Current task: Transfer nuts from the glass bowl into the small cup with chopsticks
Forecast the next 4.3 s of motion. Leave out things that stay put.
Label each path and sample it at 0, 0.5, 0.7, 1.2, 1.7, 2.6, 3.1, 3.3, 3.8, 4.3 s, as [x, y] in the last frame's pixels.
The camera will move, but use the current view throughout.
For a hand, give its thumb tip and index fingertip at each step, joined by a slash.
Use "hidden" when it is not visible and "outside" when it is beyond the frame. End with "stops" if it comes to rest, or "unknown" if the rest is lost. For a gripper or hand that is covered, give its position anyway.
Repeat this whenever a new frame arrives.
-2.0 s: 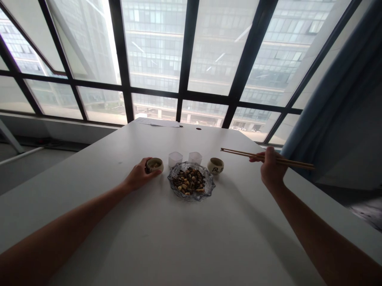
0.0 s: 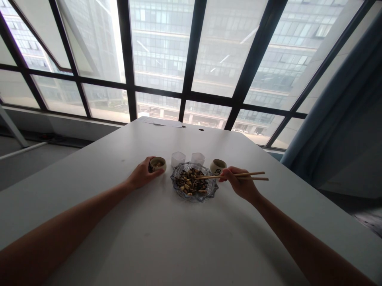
pair of wooden chopsticks: [233, 176] [233, 175] [232, 175] [232, 174] [232, 177] [231, 171] [236, 171] [236, 171] [241, 169] [250, 167]
left hand: [164, 170]/[158, 159] [164, 170]/[158, 159] [164, 170]/[158, 159] [164, 171]/[157, 157] [165, 174]/[159, 158] [164, 173]/[158, 158] [177, 159]/[169, 147] [184, 160]/[179, 147] [182, 157]/[178, 146] [201, 163]/[203, 147]
right hand: [223, 169]/[221, 177] [225, 168]/[221, 176] [225, 168]/[222, 176] [229, 166]/[224, 174] [224, 168]/[221, 177] [234, 158]/[229, 169] [238, 158]/[231, 168] [240, 159]/[232, 169] [247, 157]/[237, 166] [257, 156]/[244, 165]

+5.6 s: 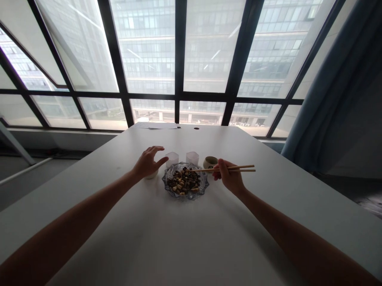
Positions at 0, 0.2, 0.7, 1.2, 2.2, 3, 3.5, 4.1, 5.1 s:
pair of wooden chopsticks: [223, 169] [225, 168] [223, 171] [251, 154] [253, 158] [232, 162] [224, 169] [214, 171] [240, 153]
left hand: [168, 158]/[165, 150] [159, 170]/[152, 157] [159, 175]/[152, 157] [181, 161]/[175, 149] [214, 173]/[216, 155] [196, 156]/[195, 147] [153, 164]/[150, 157] [158, 175]/[151, 159] [158, 175]/[152, 160]
right hand: [220, 158]/[215, 169] [226, 155]/[220, 167] [224, 158]/[219, 169] [253, 139]/[247, 151] [260, 144]/[249, 157] [233, 148]/[226, 163] [218, 159]/[216, 170] [207, 157]/[201, 168] [227, 142]/[228, 155]

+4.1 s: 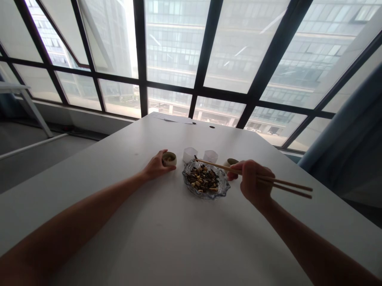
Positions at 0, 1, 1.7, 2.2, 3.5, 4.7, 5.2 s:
pair of wooden chopsticks: [251, 176] [274, 161] [236, 166] [241, 163] [257, 163] [267, 163] [257, 163]
translucent plastic cup: [210, 157] [210, 157] [210, 157] [210, 157] [210, 157] [215, 153] [217, 153]
left hand: [175, 168]/[168, 151] [175, 168]/[170, 152] [176, 167]/[170, 152] [176, 168]/[170, 152] [195, 158]/[189, 143] [212, 159]/[218, 144] [214, 159]/[220, 142]
right hand: [246, 160]/[232, 170] [263, 147]/[256, 160] [223, 159]/[224, 171] [245, 148]/[240, 162] [264, 150]/[252, 161] [280, 150]/[263, 160] [258, 154]/[246, 160]

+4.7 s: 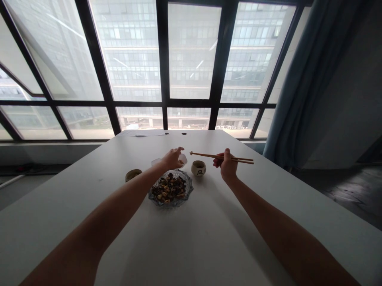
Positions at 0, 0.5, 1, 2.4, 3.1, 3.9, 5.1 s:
pair of wooden chopsticks: [222, 157] [210, 160] [203, 166] [209, 161] [234, 154] [228, 153] [196, 176]
left hand: [181, 165]/[184, 150] [182, 165]/[184, 147] [181, 164]/[177, 153] [144, 181]/[136, 166] [202, 176]/[200, 157] [193, 171]/[194, 156] [139, 172]/[137, 167]
right hand: [228, 144]/[219, 155] [207, 153]/[204, 160] [192, 160]/[195, 171] [209, 148]/[206, 158] [232, 140]/[228, 154] [222, 140]/[217, 155] [183, 177]/[195, 184]

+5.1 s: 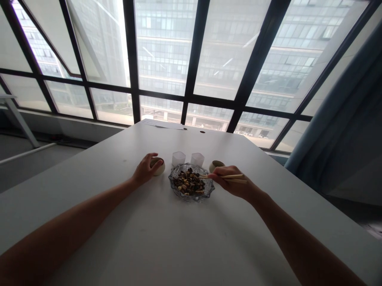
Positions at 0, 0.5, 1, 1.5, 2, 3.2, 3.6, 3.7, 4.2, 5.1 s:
pair of wooden chopsticks: [222, 176] [223, 178] [221, 177] [222, 176] [222, 177] [223, 174] [222, 177] [220, 176] [219, 178] [231, 166]
left hand: [162, 161]/[158, 156] [162, 161]/[159, 156] [162, 162]/[159, 156] [163, 162]/[159, 156] [162, 162]/[159, 155] [166, 171]/[160, 159] stops
right hand: [209, 175]/[218, 184] [210, 173]/[219, 184] [210, 172]/[212, 180] [209, 172]/[214, 181] [209, 171]/[216, 182] [212, 168]/[217, 179] [209, 171]/[216, 183] [209, 170]/[213, 181] [206, 171]/[212, 183] [227, 154]/[221, 165]

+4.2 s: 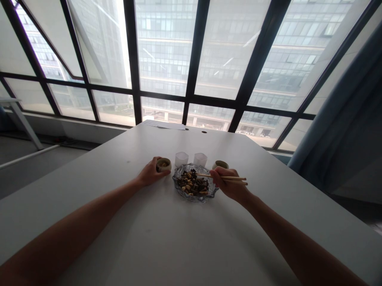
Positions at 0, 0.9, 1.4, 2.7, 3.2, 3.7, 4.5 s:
pair of wooden chopsticks: [223, 178] [235, 165] [240, 167] [232, 168] [226, 173] [224, 180] [228, 170]
left hand: [169, 171]/[163, 160] [169, 172]/[163, 160] [185, 161]/[178, 148] [186, 161]/[185, 147] [171, 164]/[168, 154] [169, 168]/[164, 157] [169, 168]/[163, 156]
right hand: [210, 171]/[216, 183] [231, 154]/[224, 165] [228, 160]/[228, 172] [222, 159]/[221, 172] [212, 169]/[219, 179] [209, 176]/[216, 183] [219, 163]/[221, 173]

